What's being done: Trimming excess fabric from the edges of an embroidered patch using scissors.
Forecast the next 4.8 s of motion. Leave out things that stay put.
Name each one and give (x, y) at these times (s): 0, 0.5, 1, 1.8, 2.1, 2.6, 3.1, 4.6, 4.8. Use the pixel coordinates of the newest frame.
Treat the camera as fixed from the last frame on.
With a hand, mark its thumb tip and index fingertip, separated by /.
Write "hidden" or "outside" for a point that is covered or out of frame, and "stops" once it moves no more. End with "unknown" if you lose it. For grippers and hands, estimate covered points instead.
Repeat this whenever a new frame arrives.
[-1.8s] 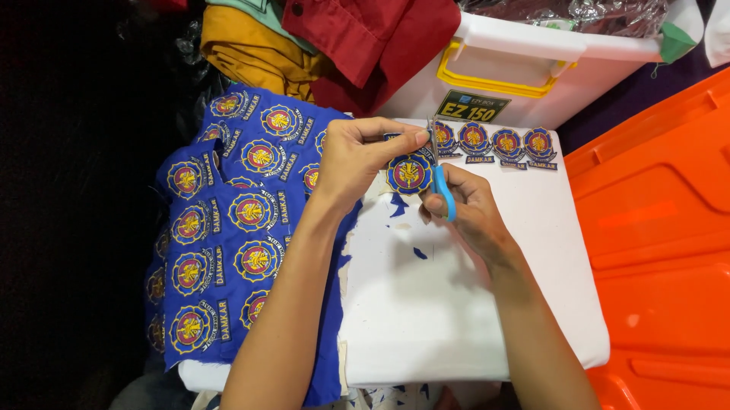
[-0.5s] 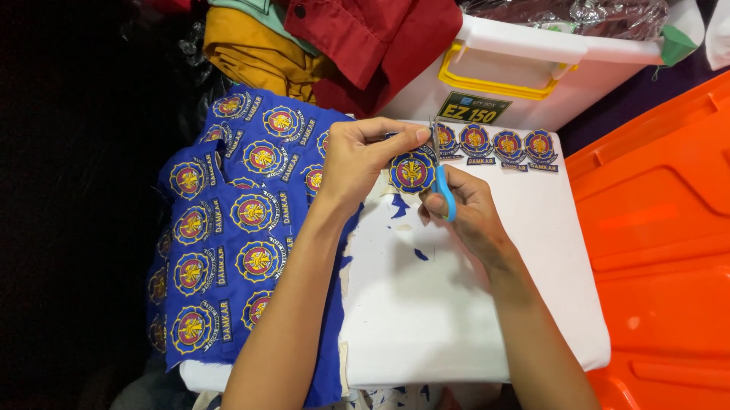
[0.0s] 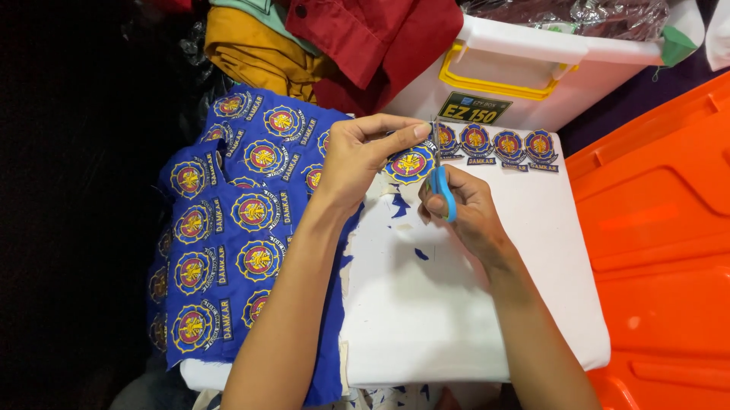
embroidered DAMKAR patch: (409, 159) (414, 162) (414, 161) (414, 162) (411, 164) (392, 156) (377, 130) (424, 152) (425, 155)
blue-handled scissors: (440, 173) (441, 174) (441, 174) (443, 170) (444, 170) (450, 168) (441, 172) (489, 139) (486, 141)
left hand: (429, 132)/(423, 123) (430, 138)/(425, 126) (432, 135)/(426, 124) (432, 133)/(426, 122) (429, 132)/(422, 121) (423, 135)/(419, 117) (414, 135)/(401, 104) (424, 141)/(418, 116) (435, 144)/(430, 118)
right hand: (427, 198)/(429, 204) (427, 197)/(432, 202) (425, 196)/(434, 204) (424, 191)/(432, 203) (431, 192)/(427, 198) (437, 193)/(449, 203) (429, 201)/(447, 209) (462, 161)/(482, 175) (460, 161)/(481, 175)

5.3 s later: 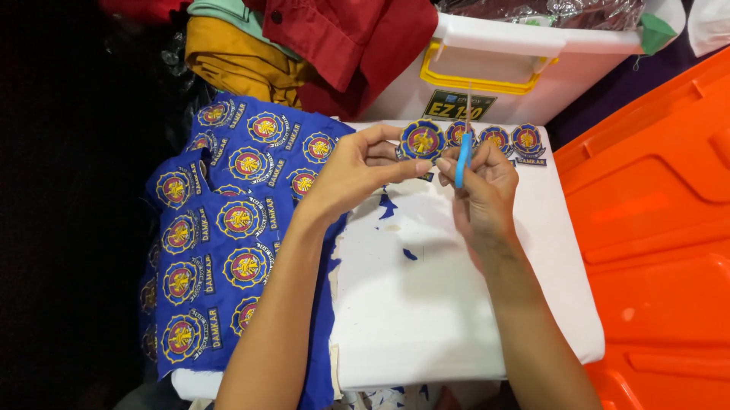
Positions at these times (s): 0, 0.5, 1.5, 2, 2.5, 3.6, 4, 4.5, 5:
embroidered DAMKAR patch: (422, 146) (391, 121) (393, 162) (395, 165) (391, 167) (378, 168) (376, 165) (374, 177) (371, 178)
blue-handled scissors: (467, 139) (445, 149) (419, 215) (419, 215) (417, 216) (406, 219) (409, 217) (405, 222) (402, 224)
left hand: (427, 173)/(419, 139) (395, 129)/(392, 119) (388, 165)/(386, 145) (385, 168)/(385, 150) (381, 165)/(382, 146) (370, 169)/(371, 149) (367, 161)/(367, 155) (370, 171)/(362, 170) (363, 172)/(359, 169)
right hand: (439, 161)/(470, 171) (425, 176)/(440, 184) (422, 250)/(435, 237) (424, 249)/(437, 241) (419, 251)/(436, 240) (413, 253)/(425, 246) (420, 253)/(430, 241) (412, 258)/(431, 248) (412, 260)/(426, 249)

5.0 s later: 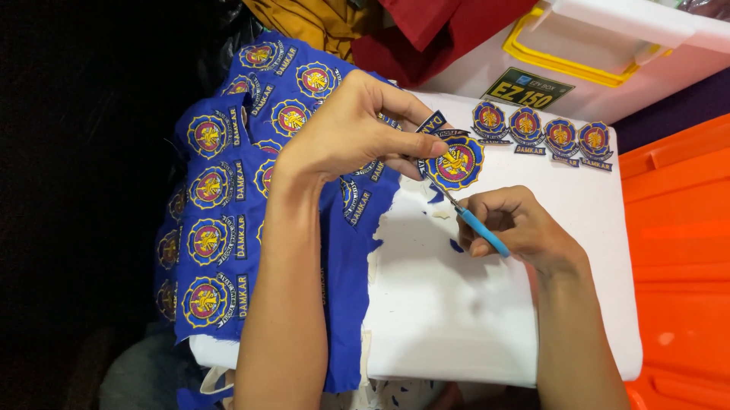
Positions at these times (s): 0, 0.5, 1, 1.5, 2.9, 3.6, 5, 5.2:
left hand: (447, 149)/(438, 144) (448, 150)/(434, 149) (447, 150)/(448, 140) (450, 151)/(448, 141) (442, 150)/(439, 143) (446, 152)/(445, 144) (449, 151)/(452, 139) (449, 152)/(452, 139)

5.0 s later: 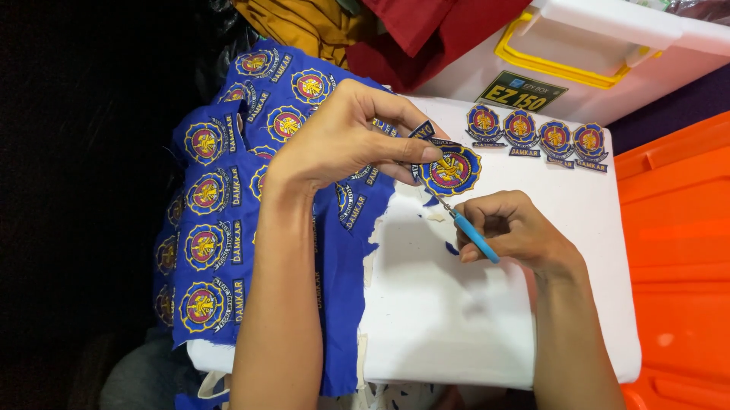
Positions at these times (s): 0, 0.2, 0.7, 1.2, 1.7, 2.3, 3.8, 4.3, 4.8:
embroidered DAMKAR patch: (446, 165) (446, 164) (449, 162) (449, 162) (458, 145) (463, 126) stops
blue-handled scissors: (457, 218) (458, 218) (459, 217) (458, 215) (464, 213) (467, 198) stops
left hand: (440, 155)/(443, 143) (439, 156)/(443, 143) (442, 153)/(446, 139) (441, 154)/(444, 141) (446, 139)/(449, 122) (449, 131)/(437, 110) stops
right hand: (462, 258)/(490, 245) (460, 257)/(493, 243) (465, 259)/(485, 248) (459, 256)/(489, 244) (472, 255)/(473, 242) (464, 240)/(485, 231) (472, 242)/(486, 232) (471, 242)/(485, 232) (467, 242)/(491, 232)

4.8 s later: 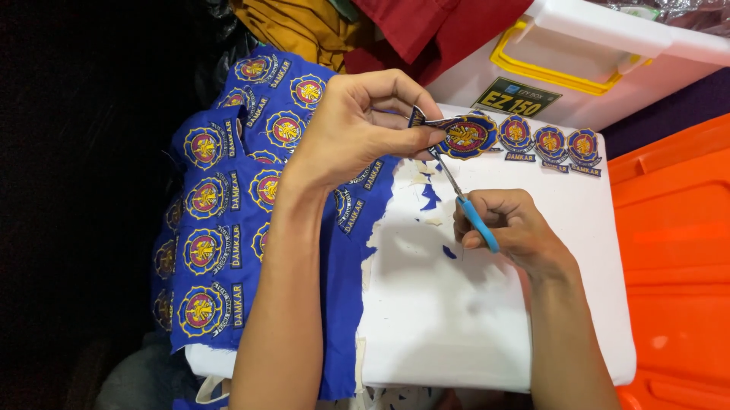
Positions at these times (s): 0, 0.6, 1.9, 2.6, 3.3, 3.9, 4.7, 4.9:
embroidered DAMKAR patch: (460, 134) (461, 132) (461, 131) (456, 132) (449, 153) (448, 152) (449, 162) (449, 153)
left hand: (446, 135)/(434, 121) (445, 134)/(432, 116) (444, 135)/(431, 116) (442, 132)/(439, 110) (439, 150)/(438, 131) (437, 146)/(435, 130) (438, 152)/(438, 138) (436, 145)/(433, 130)
right hand: (464, 245)/(488, 235) (467, 247)/(481, 235) (461, 243)/(488, 234) (459, 247)/(493, 236) (460, 233)/(514, 224) (466, 229)/(512, 224) (466, 234)/(512, 229) (470, 237)/(509, 231)

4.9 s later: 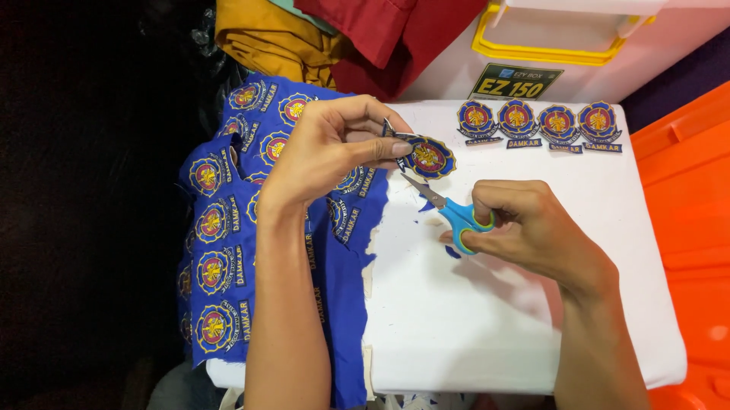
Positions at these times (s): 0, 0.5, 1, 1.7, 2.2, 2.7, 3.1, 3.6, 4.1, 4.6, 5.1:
embroidered DAMKAR patch: (423, 155) (411, 106) (428, 119) (424, 135) (425, 125) (434, 125) (434, 127) (434, 127) (435, 125) (432, 123) (429, 122)
blue-handled scissors: (447, 207) (463, 197) (471, 175) (472, 176) (468, 173) (475, 172) stops
left hand: (408, 149)/(404, 134) (403, 124)/(385, 98) (449, 136)/(441, 109) (457, 129)/(448, 105) (454, 127)/(447, 91) (458, 129)/(446, 94) (456, 131)/(443, 96) (456, 130)/(442, 96) (456, 132)/(443, 99) (454, 129)/(442, 94) (452, 127)/(440, 94)
right hand: (466, 236)/(504, 226) (453, 238)/(514, 219) (469, 210)/(462, 213) (477, 217)/(459, 218) (474, 212)/(452, 216) (488, 211)/(458, 216) (485, 216)/(461, 218) (477, 214)/(466, 216) (475, 214)/(469, 213) (477, 213)/(474, 218) (477, 215)/(476, 215)

